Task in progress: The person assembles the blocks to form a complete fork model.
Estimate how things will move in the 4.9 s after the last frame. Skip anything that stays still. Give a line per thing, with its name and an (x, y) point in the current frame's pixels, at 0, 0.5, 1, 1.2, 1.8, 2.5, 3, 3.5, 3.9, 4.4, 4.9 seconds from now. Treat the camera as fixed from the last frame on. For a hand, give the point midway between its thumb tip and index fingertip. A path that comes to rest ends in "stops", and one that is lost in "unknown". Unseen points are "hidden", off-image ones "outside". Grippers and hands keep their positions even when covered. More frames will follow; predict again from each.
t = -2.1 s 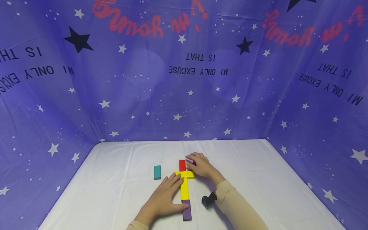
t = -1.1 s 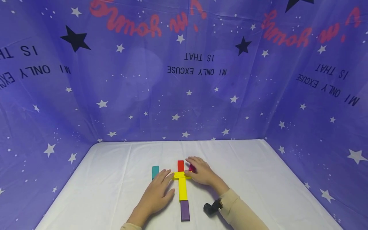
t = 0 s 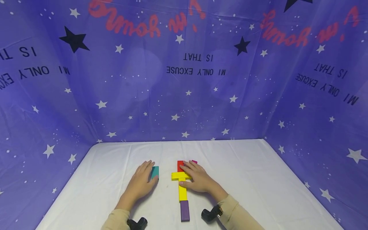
teal rectangular block: (155, 173) (155, 173) (155, 173) (155, 173) (156, 172) (156, 172) (161, 170) (166, 169) stops
left hand: (154, 170) (155, 171) (155, 173) (155, 174) (156, 172) (156, 172) (162, 169) (167, 170) stops

